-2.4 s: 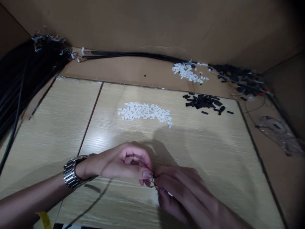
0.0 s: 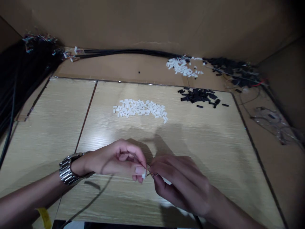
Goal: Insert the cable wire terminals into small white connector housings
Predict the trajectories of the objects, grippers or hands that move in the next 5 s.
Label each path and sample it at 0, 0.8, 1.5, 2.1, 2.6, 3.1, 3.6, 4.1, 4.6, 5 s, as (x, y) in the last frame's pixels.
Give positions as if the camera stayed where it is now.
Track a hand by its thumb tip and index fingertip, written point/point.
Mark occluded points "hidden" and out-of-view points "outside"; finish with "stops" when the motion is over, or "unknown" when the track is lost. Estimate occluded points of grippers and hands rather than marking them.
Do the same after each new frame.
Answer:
black cable with colored wire ends: (195, 218) (195, 221) (192, 222) (183, 200) (210, 227) (204, 222) (204, 222) (202, 221) stops
small white connector housing: (144, 175) (146, 168) (144, 161) (144, 160) (146, 161) (145, 164) stops
left hand: (145, 172)/(145, 174) (147, 172)/(146, 170) (145, 159)/(143, 158) (145, 157)/(143, 156) (144, 162)/(148, 153) (145, 163)/(150, 156) stops
right hand: (156, 173)/(151, 174) (154, 171)/(148, 170) (152, 168)/(146, 167) (150, 165)/(147, 166) (156, 168)/(152, 167) (158, 173)/(154, 176) (158, 175)/(155, 178) (158, 173)/(153, 178) (156, 172)/(154, 174) (156, 172)/(153, 175)

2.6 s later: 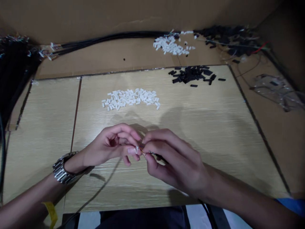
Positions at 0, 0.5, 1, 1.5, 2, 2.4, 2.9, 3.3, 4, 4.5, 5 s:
black cable with colored wire ends: (202, 203) (195, 199) (195, 199) (194, 199) (192, 197) (192, 198) (188, 192) (183, 185) (183, 188) (185, 192) (184, 198)
small white connector housing: (137, 150) (136, 152) (137, 153) (136, 152) (136, 153) (137, 153) (138, 154) (137, 151) (136, 149) (136, 150) (130, 150)
left hand: (136, 151)/(139, 141) (136, 152)/(140, 144) (137, 152)/(141, 143) (137, 151)/(142, 141) (137, 151)/(141, 141) (137, 152)/(141, 142) (139, 153)/(146, 136) (137, 149)/(143, 132) (137, 151)/(141, 137) (136, 149)/(137, 149) (136, 143)/(135, 146)
right hand: (148, 155)/(143, 155) (150, 160)/(146, 163) (149, 161)/(148, 165) (149, 159)/(146, 165) (148, 158)/(146, 161) (148, 159)/(146, 162) (148, 158)/(147, 162) (149, 149)/(145, 151) (145, 149)/(143, 148) (142, 152)/(142, 151) (139, 157)/(135, 160)

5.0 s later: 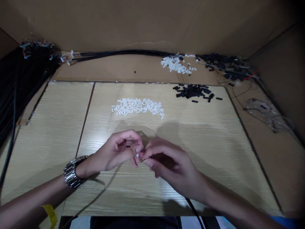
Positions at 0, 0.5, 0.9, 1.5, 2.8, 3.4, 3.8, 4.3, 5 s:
black cable with colored wire ends: (188, 201) (192, 202) (191, 199) (197, 206) (188, 198) (187, 193) (186, 194) (185, 193) (189, 194)
small white connector housing: (138, 154) (143, 158) (142, 160) (143, 161) (144, 160) (145, 157) stops
left hand: (143, 148)/(142, 150) (143, 158)/(149, 145) (142, 159)/(151, 145) (143, 160)/(152, 147) (144, 160)/(154, 141) (144, 156)/(150, 141) stops
right hand: (146, 161)/(143, 163) (153, 163)/(149, 162) (155, 164)/(150, 165) (155, 165)/(153, 173) (152, 160)/(150, 165) (155, 157)/(151, 157) (153, 158)/(151, 159) (154, 158)/(151, 158) (156, 158)/(153, 161)

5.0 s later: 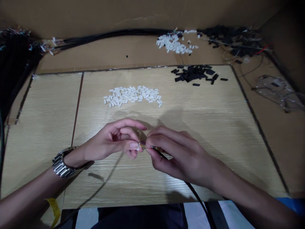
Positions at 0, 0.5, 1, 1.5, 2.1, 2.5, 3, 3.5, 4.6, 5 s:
black cable with colored wire ends: (189, 185) (190, 186) (189, 186) (195, 188) (193, 187) (191, 187) (185, 183) (183, 181) (188, 189) (191, 198)
left hand: (138, 146)/(146, 130) (138, 147)/(146, 130) (139, 146)/(146, 130) (142, 146)/(141, 155) (142, 144)/(143, 153) (139, 144)/(139, 152) (140, 148)/(140, 152) (141, 150)/(141, 152) (139, 145)/(138, 150) (138, 143)/(135, 150)
right hand: (152, 149)/(149, 152) (151, 147)/(148, 151) (150, 149)/(145, 149) (151, 147)/(148, 150) (149, 145)/(146, 148) (149, 146)/(146, 146) (145, 142)/(144, 145) (145, 141)/(146, 148) (148, 144)/(146, 147) (148, 155)/(141, 155)

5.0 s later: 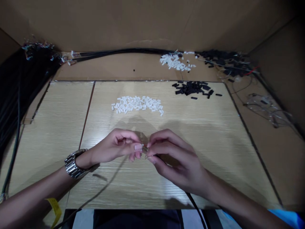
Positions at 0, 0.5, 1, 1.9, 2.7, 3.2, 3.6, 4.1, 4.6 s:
black cable with colored wire ends: (188, 195) (188, 191) (187, 191) (193, 195) (201, 197) (201, 197) (197, 194) (198, 195) (201, 196)
small white connector housing: (142, 148) (145, 154) (143, 150) stops
left hand: (143, 147)/(140, 153) (145, 156)/(143, 159) (143, 150)/(141, 153) (143, 149)/(142, 154) (144, 150)/(141, 155) (145, 149)/(140, 155) (145, 147)/(143, 154) (145, 149)/(141, 155) (148, 149)/(142, 155)
right hand: (151, 158)/(147, 157) (152, 146)/(154, 150) (150, 156)/(147, 155) (156, 151)/(153, 155) (154, 153)/(151, 154) (154, 151)/(151, 152) (154, 150)/(150, 153) (155, 151)/(152, 153) (154, 153)/(150, 154)

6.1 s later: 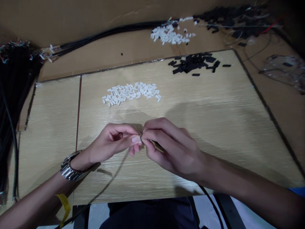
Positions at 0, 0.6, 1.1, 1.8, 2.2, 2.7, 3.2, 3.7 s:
black cable with colored wire ends: (202, 188) (190, 183) (182, 176) (194, 187) (199, 187) (197, 186) (198, 188) (209, 197)
small white connector housing: (140, 140) (136, 136) (134, 135) (135, 139) (135, 143) (136, 145) (135, 140) (137, 145)
left hand: (140, 139)/(140, 147) (137, 135)/(137, 142) (135, 134)/(135, 141) (133, 136)/(131, 135) (136, 146)/(137, 140) (135, 145)/(138, 147) (131, 148)/(133, 151) (139, 142)/(136, 153)
right hand: (147, 139)/(143, 140) (148, 142)/(142, 138) (145, 136)/(144, 137) (147, 144)/(142, 145) (146, 144)/(143, 146) (144, 143)/(142, 146) (142, 145)/(143, 148) (147, 150)/(145, 151)

